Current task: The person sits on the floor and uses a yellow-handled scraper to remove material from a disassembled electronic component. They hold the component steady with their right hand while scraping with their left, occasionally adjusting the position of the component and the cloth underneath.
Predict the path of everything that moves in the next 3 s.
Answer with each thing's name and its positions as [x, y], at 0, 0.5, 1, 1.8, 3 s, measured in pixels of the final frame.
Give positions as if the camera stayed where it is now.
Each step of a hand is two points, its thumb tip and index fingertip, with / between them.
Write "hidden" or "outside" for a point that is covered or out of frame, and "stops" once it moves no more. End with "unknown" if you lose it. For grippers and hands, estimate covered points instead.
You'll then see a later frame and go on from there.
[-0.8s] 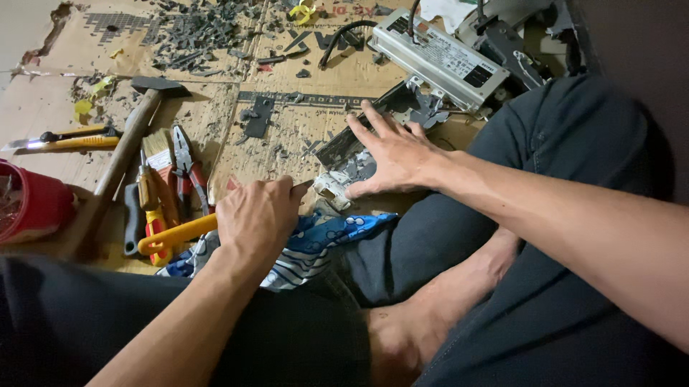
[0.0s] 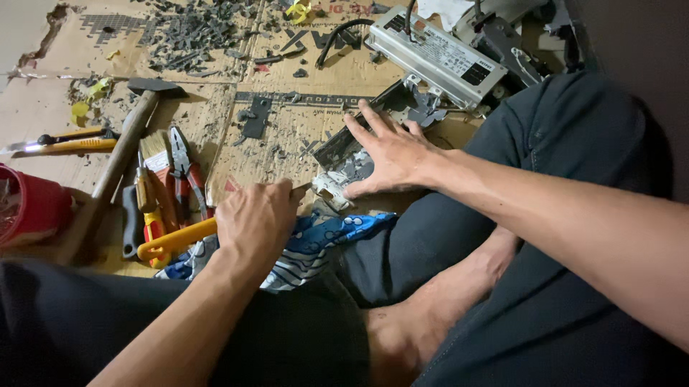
yellow-handled scraper: [223, 221] [244, 220] [240, 215] stops
orange-handled paintbrush: [160, 176] [160, 176] [157, 171] [302, 183] [207, 119]
opened metal electronic component casing: [371, 145] [372, 134] [378, 129] [382, 132] [380, 134]
left hand: [298, 193]/[285, 211] [289, 166]/[282, 198] [176, 196]/[158, 185] [298, 197]/[280, 226] [213, 142]/[202, 128]
right hand: [341, 196]/[346, 118] [338, 157]/[363, 103] [344, 157]/[357, 104] [357, 208]/[348, 154] [352, 203]/[355, 147]

